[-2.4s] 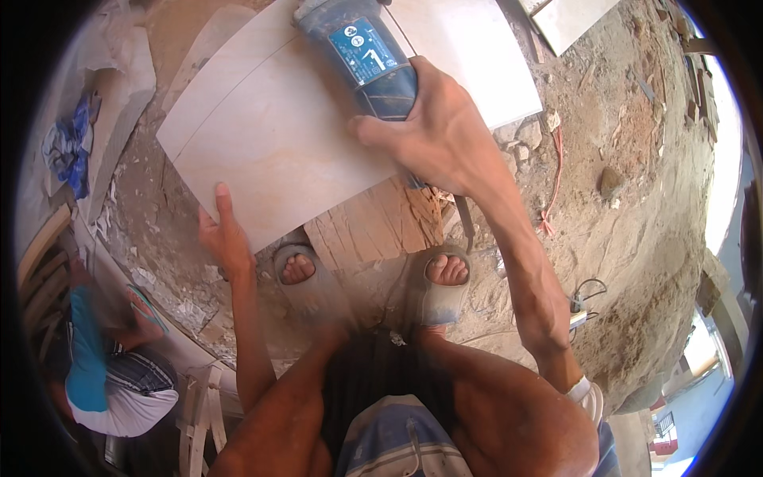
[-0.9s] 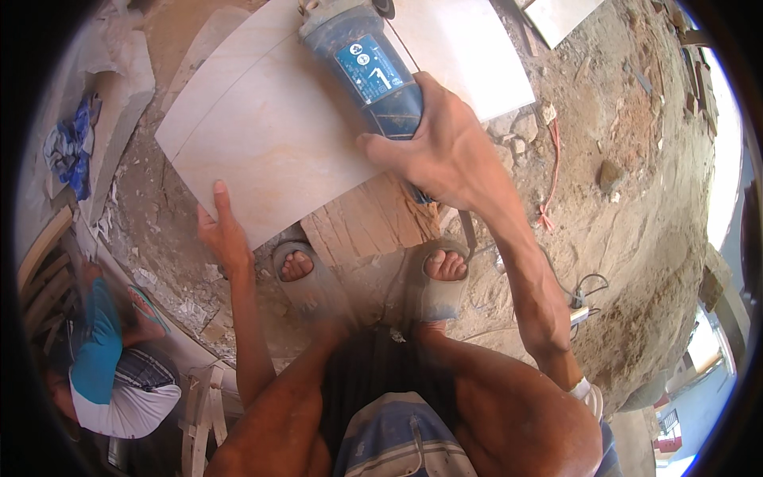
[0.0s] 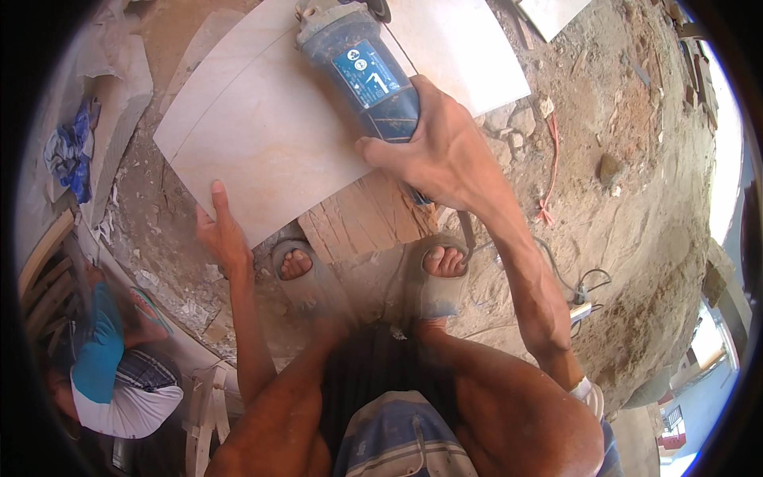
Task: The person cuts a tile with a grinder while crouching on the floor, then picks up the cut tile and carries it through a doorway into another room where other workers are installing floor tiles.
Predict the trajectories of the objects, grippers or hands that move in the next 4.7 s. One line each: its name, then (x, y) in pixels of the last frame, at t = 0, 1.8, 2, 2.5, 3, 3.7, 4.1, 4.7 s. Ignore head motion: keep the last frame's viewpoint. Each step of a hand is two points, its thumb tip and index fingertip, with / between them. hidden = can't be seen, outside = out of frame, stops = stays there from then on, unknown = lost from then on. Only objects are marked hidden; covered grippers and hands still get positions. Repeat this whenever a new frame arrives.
blue angle grinder: (365, 72) (376, 91) (379, 96) (384, 101) (386, 105) (390, 113) (398, 124) (399, 124)
right hand: (368, 149)/(401, 113) (383, 171)/(412, 131) (387, 176)/(414, 136) (389, 181)/(416, 140) (391, 184)/(417, 143) (398, 192)/(423, 150) (405, 201)/(427, 157) (406, 198)/(433, 164)

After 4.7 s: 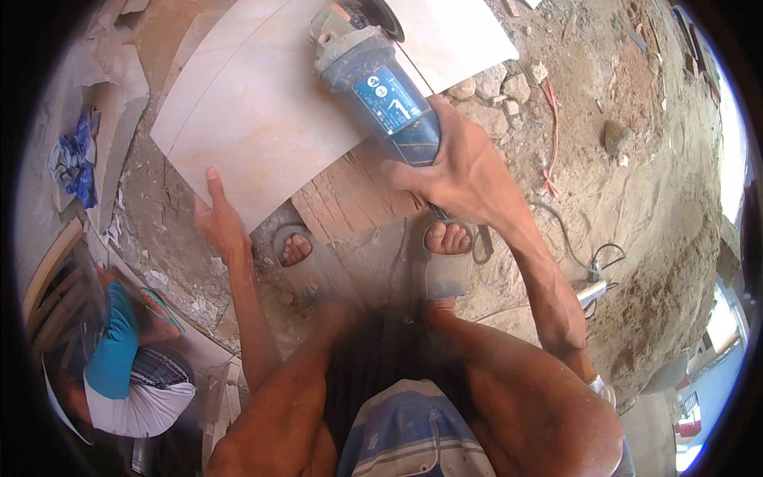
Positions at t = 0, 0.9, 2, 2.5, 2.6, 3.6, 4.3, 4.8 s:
blue angle grinder: (384, 94) (395, 113) (402, 117) (396, 114) (394, 112) (402, 115) (427, 150) (431, 161)
large cream ceramic tile: (275, 104) (275, 104) (285, 87) (276, 77) (275, 86) (279, 90) stops
right hand: (396, 167)/(424, 134) (409, 193)/(427, 134) (412, 196)/(436, 149) (410, 193)/(429, 142) (412, 193)/(433, 148) (414, 198)/(433, 142) (437, 229)/(449, 178) (437, 239)/(455, 188)

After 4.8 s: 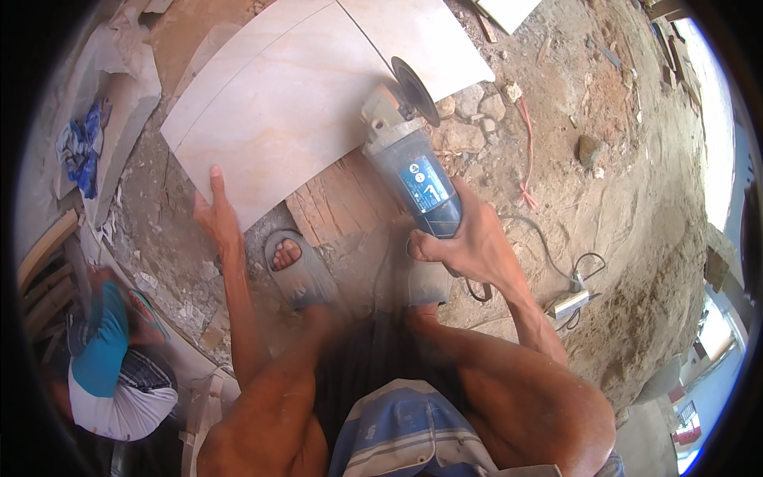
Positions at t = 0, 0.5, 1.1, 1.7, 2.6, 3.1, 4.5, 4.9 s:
blue angle grinder: (415, 169) (417, 166) (420, 173) (398, 141) (401, 146) (403, 148) (410, 157) (397, 151)
large cream ceramic tile: (287, 106) (290, 101) (290, 100) (287, 103) (288, 101) (288, 100) (278, 93) (266, 97)
right hand: (419, 238)/(437, 195) (420, 235)/(434, 189) (425, 241)/(442, 198) (406, 210)/(424, 166) (410, 215)/(424, 171) (410, 216)/(430, 176) (422, 230)/(433, 184) (412, 221)/(428, 180)

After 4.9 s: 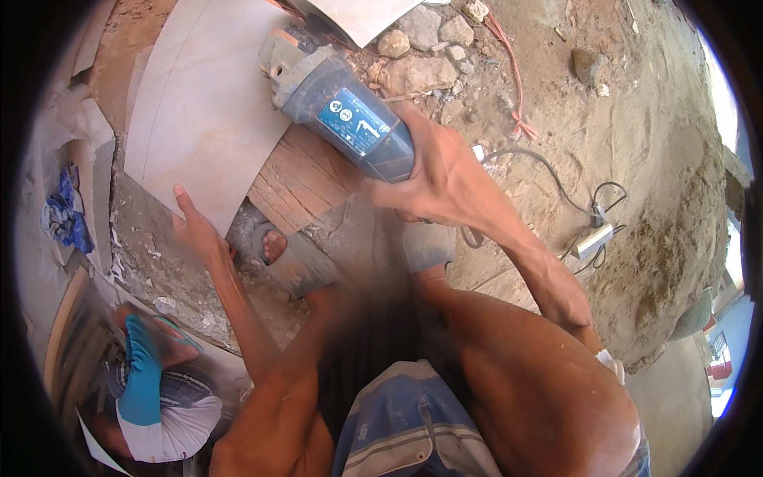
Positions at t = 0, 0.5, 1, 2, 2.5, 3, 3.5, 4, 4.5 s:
blue angle grinder: (342, 112) (343, 112) (347, 114) (462, 76) (498, 52) (221, 59) (188, 53) stops
large cream ceramic tile: (211, 98) (213, 102) (214, 101) (247, 99) (270, 85) (261, 103) (257, 112) (254, 111) (251, 111)
left hand: (177, 188)/(183, 185) (178, 188)/(182, 186) (177, 188)/(181, 186) (160, 156)/(162, 158) (160, 80)/(158, 82) (164, 75)/(141, 80) (225, 139)/(186, 156) stops
right hand: (377, 188)/(390, 134) (377, 181)/(380, 121) (382, 184)/(386, 126) (440, 161)/(456, 107) (461, 149)/(488, 94) (247, 130)/(274, 64) (211, 99)/(237, 52) (204, 93)/(233, 51) (200, 94)/(233, 53)

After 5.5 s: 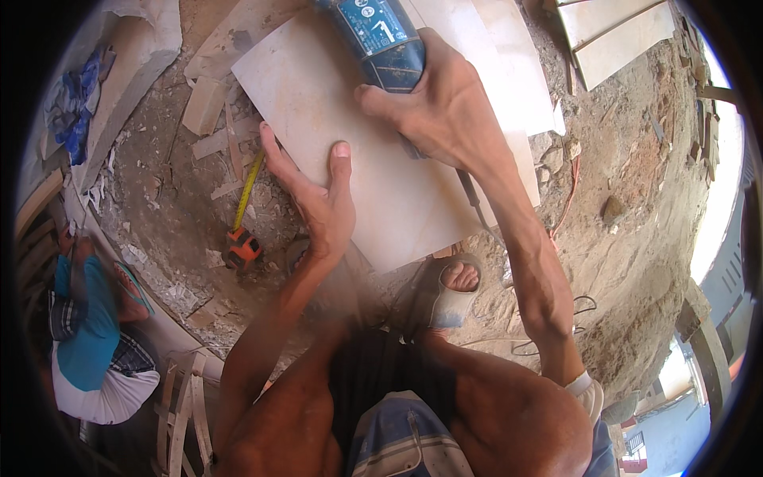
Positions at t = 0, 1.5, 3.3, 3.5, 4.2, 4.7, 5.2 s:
blue angle grinder: (374, 30) (384, 39) (396, 64) (399, 68) (405, 81) (410, 89) (415, 98)
right hand: (369, 97)/(407, 73) (375, 103)/(409, 83) (394, 136)/(421, 107) (397, 140)/(424, 109) (406, 151)/(429, 118) (415, 162)/(437, 129) (418, 174)/(438, 134)

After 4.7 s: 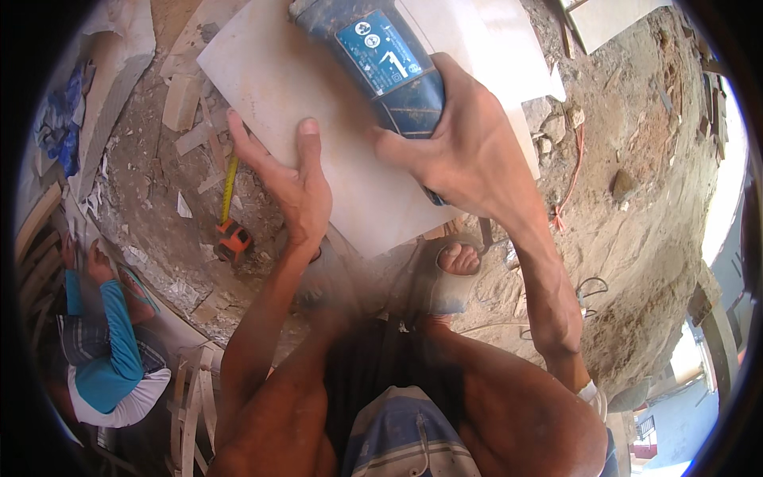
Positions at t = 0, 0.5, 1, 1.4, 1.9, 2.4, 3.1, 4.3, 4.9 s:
blue angle grinder: (376, 55) (383, 64) (389, 74) (395, 83) (402, 92) (408, 102) (418, 118) (432, 140) (436, 150)
right hand: (386, 133)/(413, 96) (391, 146)/(416, 102) (397, 157)/(419, 108) (401, 164)/(427, 114) (408, 175)/(437, 126) (415, 186)/(436, 137) (425, 202)/(449, 148) (438, 225)/(459, 171) (443, 229)/(459, 180)

